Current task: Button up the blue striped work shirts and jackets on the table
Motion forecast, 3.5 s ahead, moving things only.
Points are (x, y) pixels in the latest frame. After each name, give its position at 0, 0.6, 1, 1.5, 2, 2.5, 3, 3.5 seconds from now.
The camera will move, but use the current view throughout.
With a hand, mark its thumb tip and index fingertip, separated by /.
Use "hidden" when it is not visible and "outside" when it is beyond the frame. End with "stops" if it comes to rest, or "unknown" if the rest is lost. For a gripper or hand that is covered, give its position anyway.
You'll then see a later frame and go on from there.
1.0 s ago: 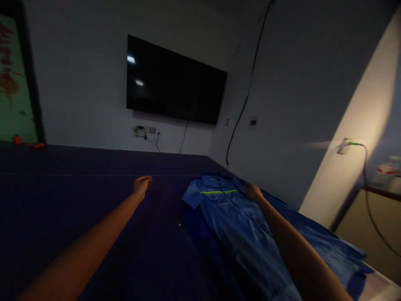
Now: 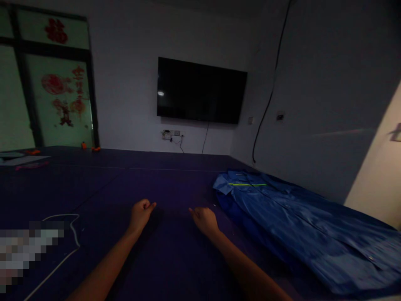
light blue work shirt with neon stripe: (298, 217) (298, 217) (298, 217) (298, 217) (300, 220) (297, 219) (275, 224) (218, 225)
dark blue work jacket: (247, 226) (247, 226) (247, 226) (247, 226) (269, 237) (243, 214) (215, 211) (169, 227)
left hand: (155, 204)/(145, 212) (149, 201)/(146, 203) (147, 201)/(145, 198) (147, 201)/(145, 198) (146, 201)/(145, 198) (146, 201)/(145, 198) (149, 201)/(149, 201) (146, 193)/(151, 199)
right hand: (191, 211)/(197, 221) (198, 208)/(203, 216) (217, 209)/(225, 196) (236, 209)/(244, 204) (250, 209)/(248, 209) (241, 203)/(241, 202) (207, 195)/(203, 192) (152, 201)/(148, 200)

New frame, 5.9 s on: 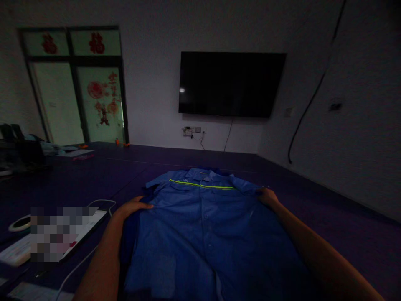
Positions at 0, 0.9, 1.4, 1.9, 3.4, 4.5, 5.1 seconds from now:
light blue work shirt with neon stripe: (206, 230) (209, 233) (208, 233) (207, 234) (206, 223) stops
dark blue work jacket: (130, 238) (131, 239) (129, 239) (126, 241) (149, 198) stops
right hand: (258, 196)/(255, 191) outside/(148, 297) (159, 269)/(156, 268) (147, 290)/(135, 283) (204, 186)/(204, 187) stops

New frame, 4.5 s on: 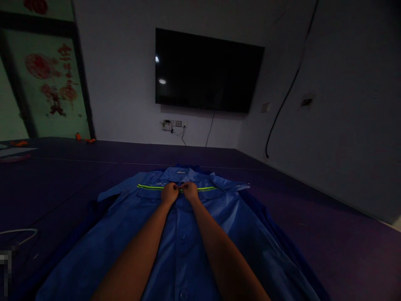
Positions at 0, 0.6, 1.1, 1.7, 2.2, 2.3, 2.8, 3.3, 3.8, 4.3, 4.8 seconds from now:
light blue work shirt with neon stripe: (182, 234) (182, 235) (182, 233) (180, 233) (181, 231) (181, 232) (181, 229) (181, 226) stops

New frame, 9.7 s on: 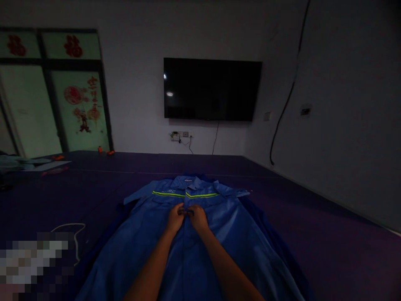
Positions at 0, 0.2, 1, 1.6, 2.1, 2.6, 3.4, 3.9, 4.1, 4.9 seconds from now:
light blue work shirt with neon stripe: (188, 237) (187, 235) (189, 244) stops
left hand: (185, 213)/(186, 204) (185, 214)/(189, 206) (186, 213)/(192, 210) (187, 211)/(191, 207) stops

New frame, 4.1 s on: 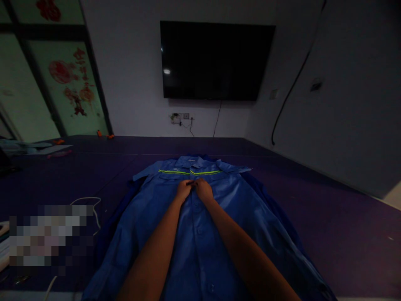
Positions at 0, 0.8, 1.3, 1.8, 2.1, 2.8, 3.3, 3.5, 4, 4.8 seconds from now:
left hand: (194, 186)/(196, 180) (192, 185)/(196, 181) (192, 184)/(195, 180) (192, 184)/(194, 178) (192, 184)/(193, 176) (192, 183)/(192, 175) (191, 187)/(192, 186) (193, 196)/(192, 194) (194, 204)/(194, 201) (194, 201)/(196, 204)
right hand: (196, 185)/(194, 185) (196, 185)/(194, 186) (196, 185)/(195, 185) (197, 184)/(197, 186) (197, 184)/(195, 185) (198, 186)/(192, 182) (199, 192)/(193, 189) (200, 199)/(194, 195) (201, 207)/(197, 203) (198, 206)/(197, 205)

